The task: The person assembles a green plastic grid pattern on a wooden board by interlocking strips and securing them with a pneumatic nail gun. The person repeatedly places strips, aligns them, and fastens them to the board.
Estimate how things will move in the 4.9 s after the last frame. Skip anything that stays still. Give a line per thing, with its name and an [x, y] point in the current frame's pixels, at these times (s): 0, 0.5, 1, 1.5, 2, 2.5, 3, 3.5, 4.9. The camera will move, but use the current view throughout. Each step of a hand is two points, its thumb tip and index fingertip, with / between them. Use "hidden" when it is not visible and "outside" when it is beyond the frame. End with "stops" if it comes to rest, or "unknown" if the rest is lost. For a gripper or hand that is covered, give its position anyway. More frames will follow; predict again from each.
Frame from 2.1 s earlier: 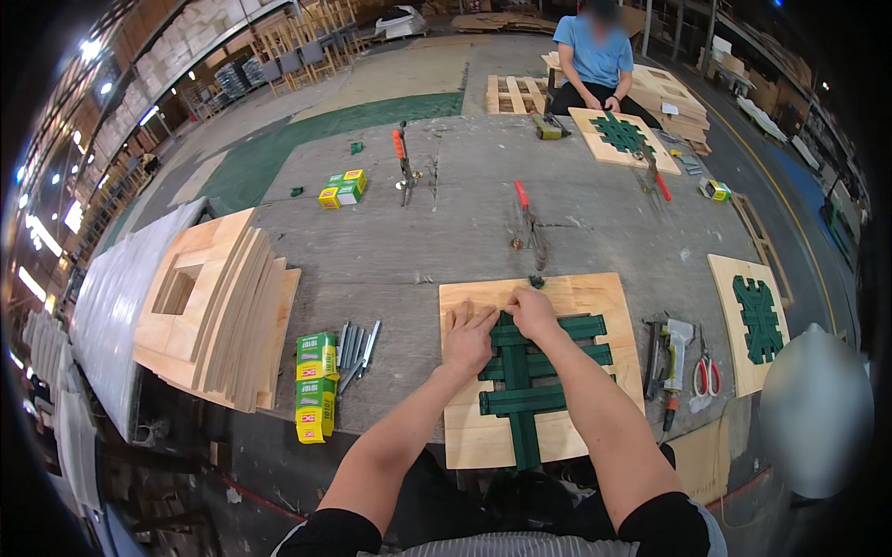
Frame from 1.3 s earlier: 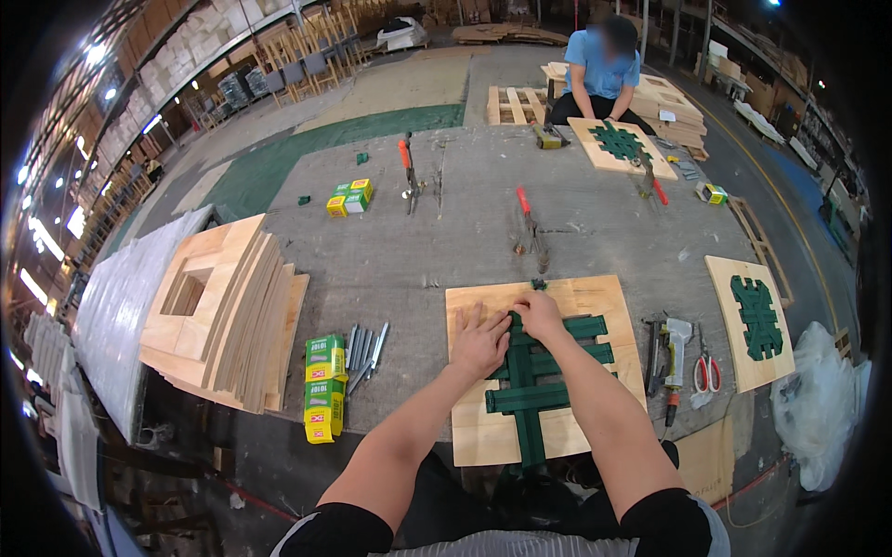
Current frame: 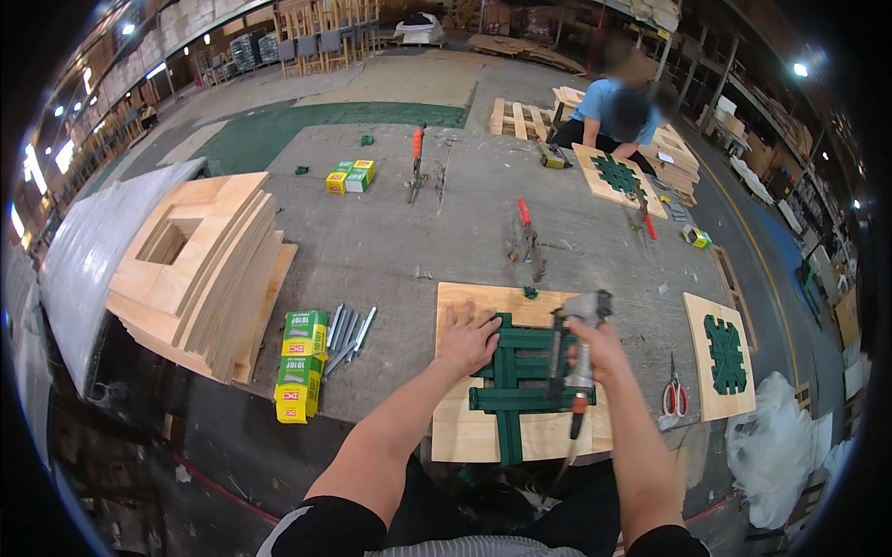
pneumatic staple gun: [581, 348] [526, 332] [519, 329] [516, 328] [518, 334] [533, 332] [609, 354] [624, 363] [618, 361]
long green webbing strap: [507, 390] [513, 393] [512, 392] [515, 392] [513, 392] [515, 391] [500, 398] [500, 398] [495, 407]
left hand: [498, 336]/[500, 316] [501, 337]/[502, 317] [500, 337]/[500, 318] [497, 336]/[496, 326] [494, 337]/[494, 326] [494, 338]/[496, 326] [486, 339]/[488, 329] [475, 391]/[480, 395] [476, 464]/[495, 430]
right hand: [571, 318]/[574, 321] [513, 317]/[520, 315] [509, 315]/[514, 319] [504, 317]/[508, 319] [506, 322]/[511, 324] [516, 319]/[523, 320] [608, 324]/[601, 333] [629, 361]/[637, 358] [498, 430]/[488, 444]

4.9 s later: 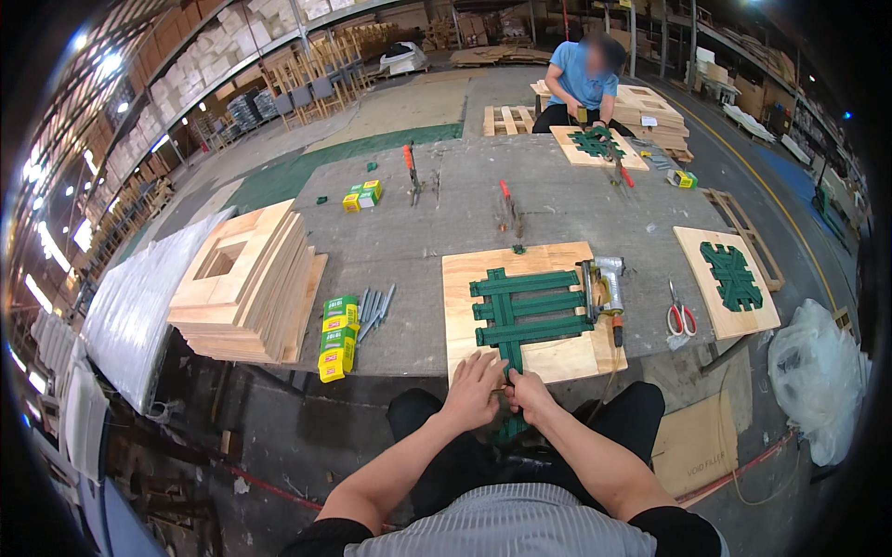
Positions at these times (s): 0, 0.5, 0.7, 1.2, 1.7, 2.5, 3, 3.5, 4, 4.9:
pneumatic staple gun: [606, 290] [606, 290] [606, 290] [606, 290] [606, 290] [606, 290] [606, 290] [606, 290] [606, 290] [548, 376]
long green webbing strap: [511, 356] [515, 372] [515, 378] [516, 382] [517, 387] [518, 396] [516, 384] [520, 383] [525, 382] [535, 377]
left hand: [493, 398]/[503, 362] [507, 396]/[522, 358] [503, 395]/[522, 363] [502, 393]/[524, 367] [502, 394]/[525, 369] [501, 397]/[529, 374] [505, 425]/[503, 413] [527, 400]/[525, 396] [526, 398]/[525, 386] [527, 392]/[527, 382]
right hand: [510, 367]/[503, 381] [513, 392]/[508, 408] [513, 397]/[507, 412] [516, 400]/[511, 415] [516, 404]/[510, 418] [518, 413]/[513, 428] [513, 405]/[513, 423] [515, 410]/[514, 419] [626, 293]/[635, 292] [535, 364]/[541, 366]

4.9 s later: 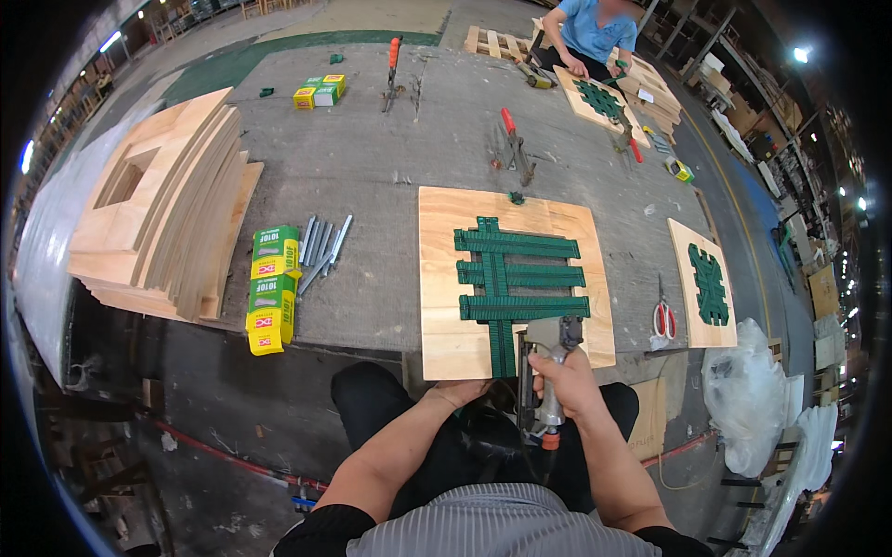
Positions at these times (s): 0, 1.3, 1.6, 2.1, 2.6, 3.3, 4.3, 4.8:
pneumatic staple gun: [546, 373] [528, 388] [570, 394] [567, 393] [544, 376] [530, 374] [635, 322] [658, 317]
long green webbing strap: [502, 345] [499, 342] [496, 353] [470, 346] [469, 347] [472, 344] [500, 337] [487, 342]
left hand: [500, 371]/[499, 358] [502, 372]/[497, 361] [503, 384]/[508, 394] [497, 289]/[498, 301] [500, 286]/[504, 299] [502, 285]/[506, 298] [505, 355]/[492, 356] [492, 356]/[479, 359]
right hand: [531, 356]/[535, 356] [508, 371]/[511, 368] [549, 371]/[554, 366] [537, 368]/[538, 367] [515, 357]/[519, 358] [506, 355]/[513, 352] [614, 277]/[605, 283] [633, 294]/[637, 298]

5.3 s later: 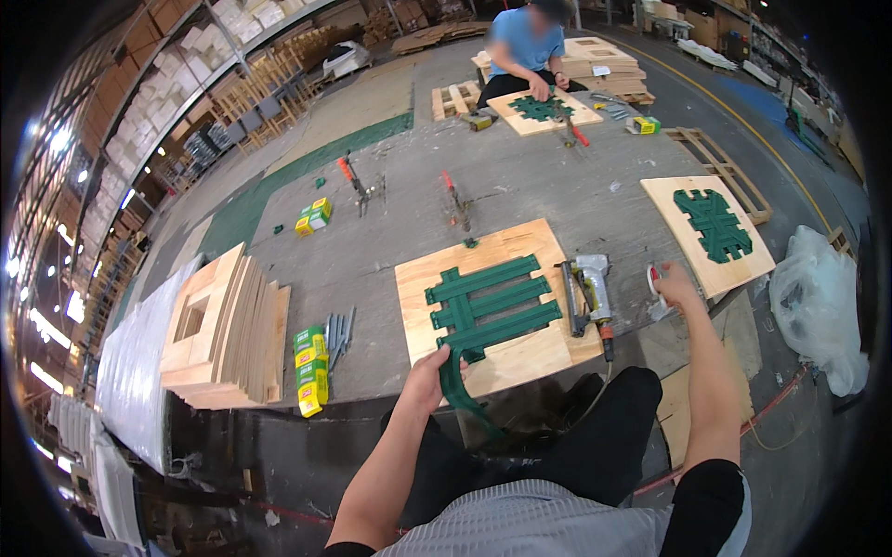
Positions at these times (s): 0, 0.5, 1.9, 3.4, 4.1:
pneumatic staple gun: [591, 294] [591, 294] [581, 296] [614, 279] [614, 279]
red and white scissors: [655, 283] [523, 357] [644, 292] stops
long green webbing strap: [453, 382] [447, 383] [435, 399] [539, 356] [510, 339]
left hand: [445, 345]/[460, 348] [444, 330]/[457, 341] [435, 401]/[442, 396] [519, 319]/[511, 316] [509, 315]/[504, 315]
right hand: [654, 285]/[663, 264] [530, 369]/[528, 343] [589, 295]/[600, 286] [554, 394]/[562, 389] [518, 328]/[511, 333]

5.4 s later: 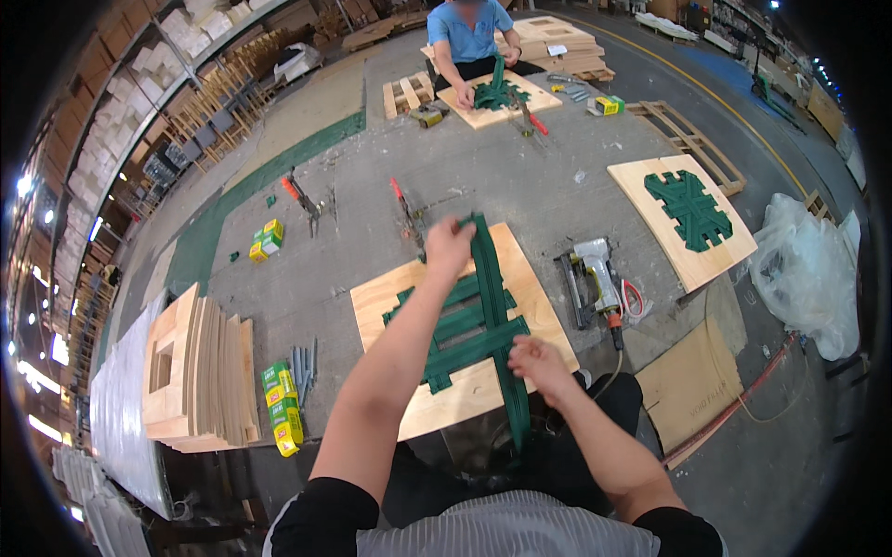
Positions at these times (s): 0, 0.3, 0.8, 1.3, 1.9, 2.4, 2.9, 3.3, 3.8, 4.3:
long green webbing strap: [496, 313] [504, 317] [486, 300] [493, 359] [481, 326] [489, 321] [501, 325] [501, 328] stops
left hand: [471, 226]/[467, 228] [482, 258]/[477, 257] [466, 281]/[459, 275] [467, 274]/[461, 276] [457, 264]/[455, 261] [467, 266]/[459, 263] [475, 272]/[468, 273] [468, 269]/[467, 273] stops
right hand: [511, 350]/[512, 341] [505, 368]/[506, 359] [479, 322]/[478, 314] [490, 275]/[471, 287] [465, 345]/[464, 334] [475, 369]/[475, 355] [503, 393]/[501, 379] [497, 289]/[496, 285] [479, 271]/[478, 265] [484, 252]/[482, 246]

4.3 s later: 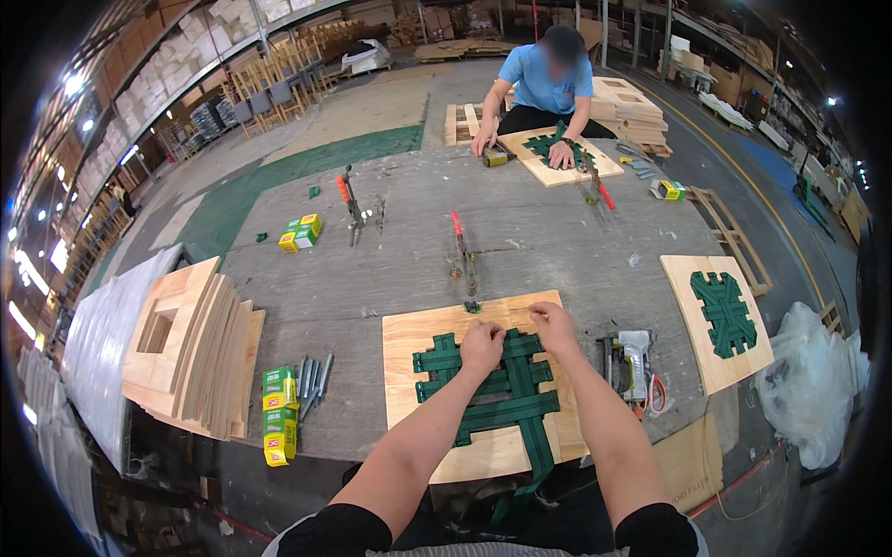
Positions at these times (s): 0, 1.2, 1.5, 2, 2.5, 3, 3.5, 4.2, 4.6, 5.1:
pneumatic staple gun: [631, 368] [631, 368] [631, 368] [631, 368] [630, 371] [614, 354] [535, 342] [526, 346] stops
long green webbing strap: [525, 398] [529, 401] [530, 401] [526, 403] [532, 406] [534, 407] [538, 416] stops
right hand: [530, 314]/[529, 308] [521, 317]/[523, 316] [514, 326]/[520, 322] [570, 304]/[569, 301] [626, 364]/[643, 365] [613, 317]/[618, 321] [520, 323]/[528, 321] [513, 328]/[520, 326] [506, 327]/[513, 327] [510, 334]/[518, 329]

